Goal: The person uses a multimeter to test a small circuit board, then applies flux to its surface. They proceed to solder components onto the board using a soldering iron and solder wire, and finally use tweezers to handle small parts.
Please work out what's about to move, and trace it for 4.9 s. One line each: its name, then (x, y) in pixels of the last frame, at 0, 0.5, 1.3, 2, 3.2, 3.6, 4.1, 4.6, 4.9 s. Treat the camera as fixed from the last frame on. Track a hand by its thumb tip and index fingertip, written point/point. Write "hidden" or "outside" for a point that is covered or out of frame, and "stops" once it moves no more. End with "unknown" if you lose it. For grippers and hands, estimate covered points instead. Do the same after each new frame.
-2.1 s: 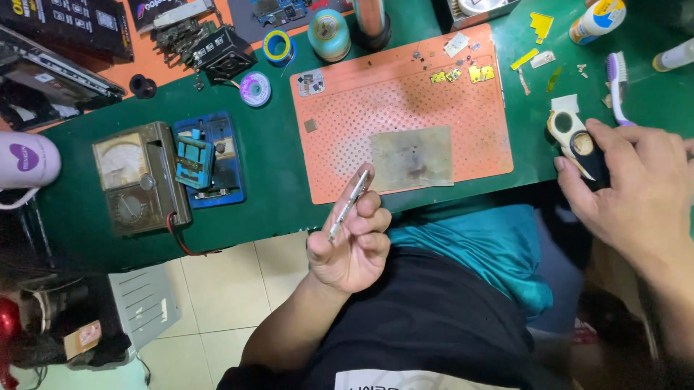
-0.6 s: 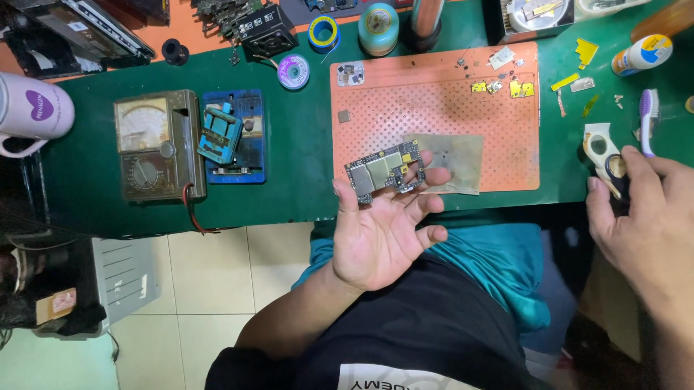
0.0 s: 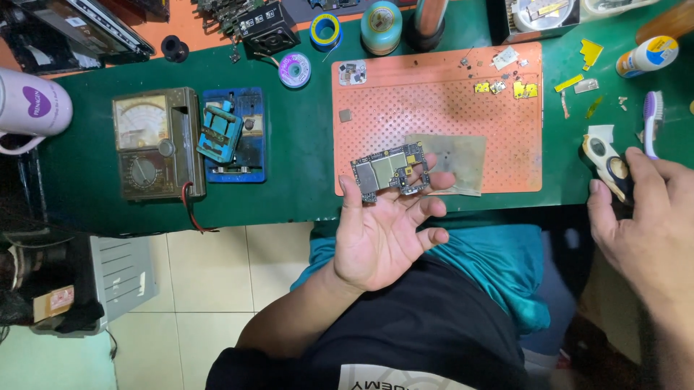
small phone circuit board: (390, 171) (393, 174) (424, 170) (429, 155) (429, 155) (432, 155) (440, 161) (435, 158) (435, 158)
black multimeter probe: hidden hidden hidden hidden (435, 288) (519, 332) (495, 312) (411, 249) (363, 172)
red multimeter probe: hidden hidden hidden hidden (444, 288) (540, 358) (511, 351) (486, 323) (519, 247)
folding magnifier loupe: (608, 166) (609, 166) (605, 168) (621, 173) stops
left hand: (344, 177)/(430, 160) (345, 179)/(433, 162) (424, 190)/(389, 185) (288, 238)/(273, 247) unknown
right hand: (602, 182)/(634, 152) (601, 182)/(635, 151) (595, 183)/(626, 157) (530, 263)/(539, 247) (435, 280)/(431, 278) (505, 331)/(478, 294) (480, 328)/(471, 281) (442, 292)/(442, 265) (490, 234)/(481, 186)

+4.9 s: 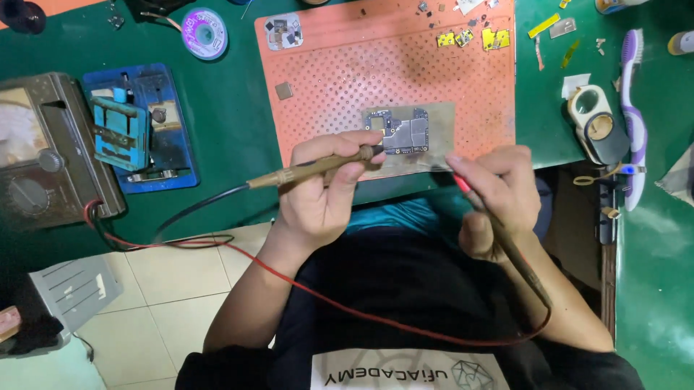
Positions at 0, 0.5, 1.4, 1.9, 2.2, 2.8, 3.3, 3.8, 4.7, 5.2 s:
black multimeter probe: (314, 168) (344, 171) (355, 180) (356, 179) (357, 179) (358, 186) (356, 185) (359, 195) (365, 201) (359, 202)
red multimeter probe: (501, 233) (490, 209) (486, 197) (486, 197) (487, 199) (487, 206) stops
left hand: (364, 166)/(359, 150) (392, 157)/(384, 148) (391, 168)/(385, 158) (393, 166)/(386, 155) (394, 167)/(385, 155) (389, 180)/(391, 161) (388, 180)/(388, 159) (398, 175)/(381, 173) (398, 181)/(386, 175) (386, 191)/(377, 177)
right hand: (469, 223)/(454, 163) (443, 181)/(436, 171) (445, 164)/(440, 157) (446, 163)/(441, 156) (445, 164)/(441, 157) (445, 172)/(443, 163) (446, 172)/(441, 163) (445, 171)/(442, 168) (444, 175)/(441, 170) (443, 169)/(439, 161)

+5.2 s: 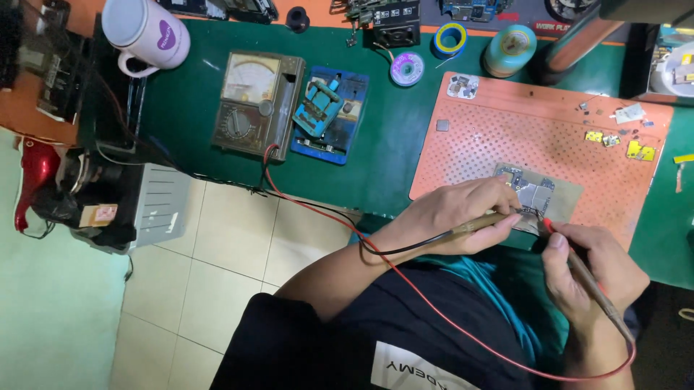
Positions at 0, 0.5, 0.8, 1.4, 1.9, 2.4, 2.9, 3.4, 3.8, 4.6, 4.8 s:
black multimeter probe: (483, 222) (484, 222) (483, 222) (480, 218) (480, 218) (477, 221) (473, 218) (468, 214) (464, 212) (452, 198) (450, 193)
red multimeter probe: (588, 281) (589, 279) (589, 278) (593, 279) (592, 278) (592, 282) (592, 277) (596, 230) (589, 237) (590, 233) (591, 231)
left hand: (512, 221)/(508, 207) (508, 222)/(503, 209) (508, 222)/(503, 208) (524, 216)/(507, 210) (519, 214)/(505, 208) (508, 216)/(496, 212) (517, 215)/(511, 206) (523, 207)/(500, 206) (518, 204)/(496, 205) (506, 194)/(483, 193) (495, 190)/(476, 179)
right hand: (559, 231)/(554, 224) (561, 233)/(559, 222) (560, 231)/(562, 221) (564, 233)/(557, 224) (563, 234)/(558, 224) (566, 233)/(559, 227) (568, 234)/(560, 225) (568, 213)/(577, 188) (543, 221)/(559, 195) (540, 221)/(560, 200) (537, 220)/(565, 203)

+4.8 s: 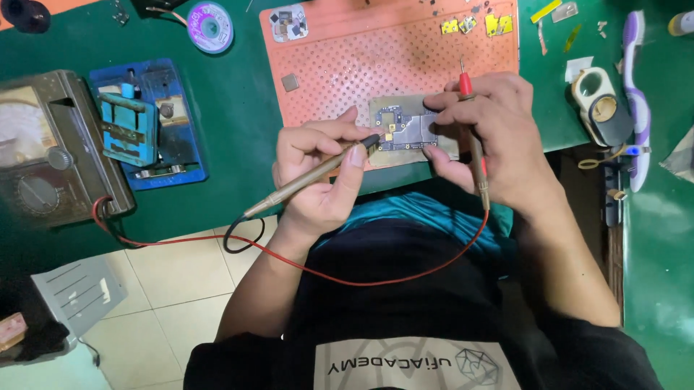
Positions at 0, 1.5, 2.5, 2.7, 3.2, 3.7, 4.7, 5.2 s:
small phone circuit board: (407, 128) (451, 136) (418, 135) (427, 127) stops
black multimeter probe: (310, 178) (297, 180) (324, 173) (338, 176) (343, 181) (346, 182) (353, 177) (357, 181)
red multimeter probe: (475, 141) (534, 145) (477, 140) (493, 138) (488, 138) (505, 149) (517, 176) (514, 167)
left hand: (357, 151)/(332, 147) (347, 154)/(319, 144) (371, 152)/(351, 137) (381, 152)/(369, 138) (388, 155)/(376, 137) (388, 154)/(380, 137) (389, 155)/(382, 146) (399, 155)/(389, 145)
right hand: (424, 151)/(441, 122) (468, 166)/(514, 121) (425, 152)/(453, 127) (436, 144)/(469, 128) (432, 143)/(461, 120) (470, 141)/(473, 104) (477, 154)/(467, 117) (476, 150)/(472, 113)

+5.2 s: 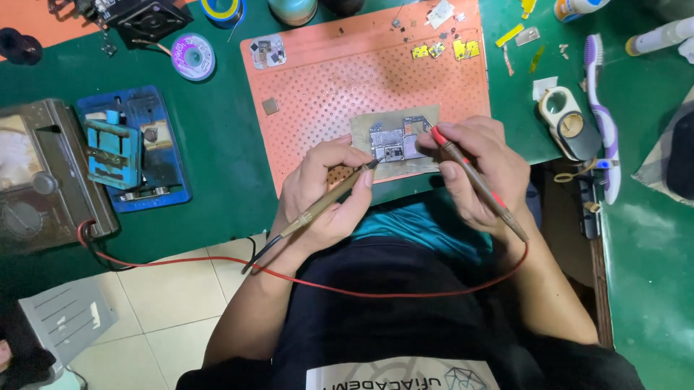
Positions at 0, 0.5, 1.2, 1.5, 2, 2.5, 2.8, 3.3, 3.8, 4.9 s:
black multimeter probe: (329, 199) (339, 193) (341, 191) (341, 193) (328, 202) (281, 344) (158, 333) (217, 284) hidden hidden
red multimeter probe: (479, 183) (494, 184) (496, 184) (496, 185) (502, 196) (315, 336) (198, 308) (224, 281) hidden hidden
folding magnifier loupe: (569, 124) (569, 124) (569, 124) (569, 124) (569, 124) (569, 124) (569, 124) (569, 124) (618, 98) (629, 107)
translucent brownish sheet: (396, 144) (396, 144) (396, 144) (396, 144) (396, 144) (396, 144) (396, 144) (396, 144) (396, 144) (421, 129)
left hand: (369, 173)/(359, 164) (375, 165)/(363, 149) (377, 165)/(365, 148) (378, 163)/(366, 146) (371, 176)/(362, 162) (355, 319)/(353, 306) (199, 300)/(203, 297) (235, 294)/(224, 283) (265, 301)/(258, 308) (412, 164)/(429, 93)
right hand: (442, 167)/(437, 131) (451, 161)/(434, 152) (451, 153)/(438, 150) (451, 155)/(438, 152) (468, 175)/(448, 155) (343, 321)/(365, 286) (356, 303)/(367, 277) (492, 188)/(514, 166) (605, 128)/(621, 117) unknown

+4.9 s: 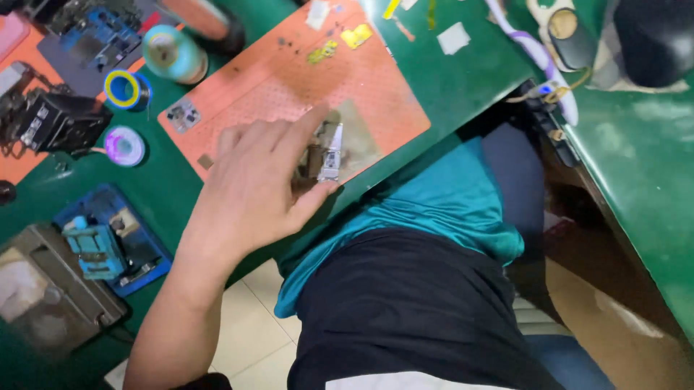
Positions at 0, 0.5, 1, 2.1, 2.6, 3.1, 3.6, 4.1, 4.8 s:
small phone circuit board: (323, 152) (307, 163) (303, 154) (283, 159) (288, 159) (285, 176) (291, 163) (305, 156) (289, 157)
metal tweezers: hidden (501, 129) (414, 69) (423, 65) (428, 74) stops
translucent brownish sheet: (338, 143) (316, 154) (305, 153) (301, 148) (309, 152) (318, 151) stops
small white dropper bottle: outside outside outside outside outside outside outside outside (421, 123)
left hand: (337, 181)/(325, 111) (325, 185)/(301, 108) (258, 171)/(274, 126) (282, 172)/(270, 113) (304, 196)/(266, 107) (302, 198)/(265, 126) (304, 201)/(278, 120) (312, 195)/(290, 115) (301, 191)/(273, 109)

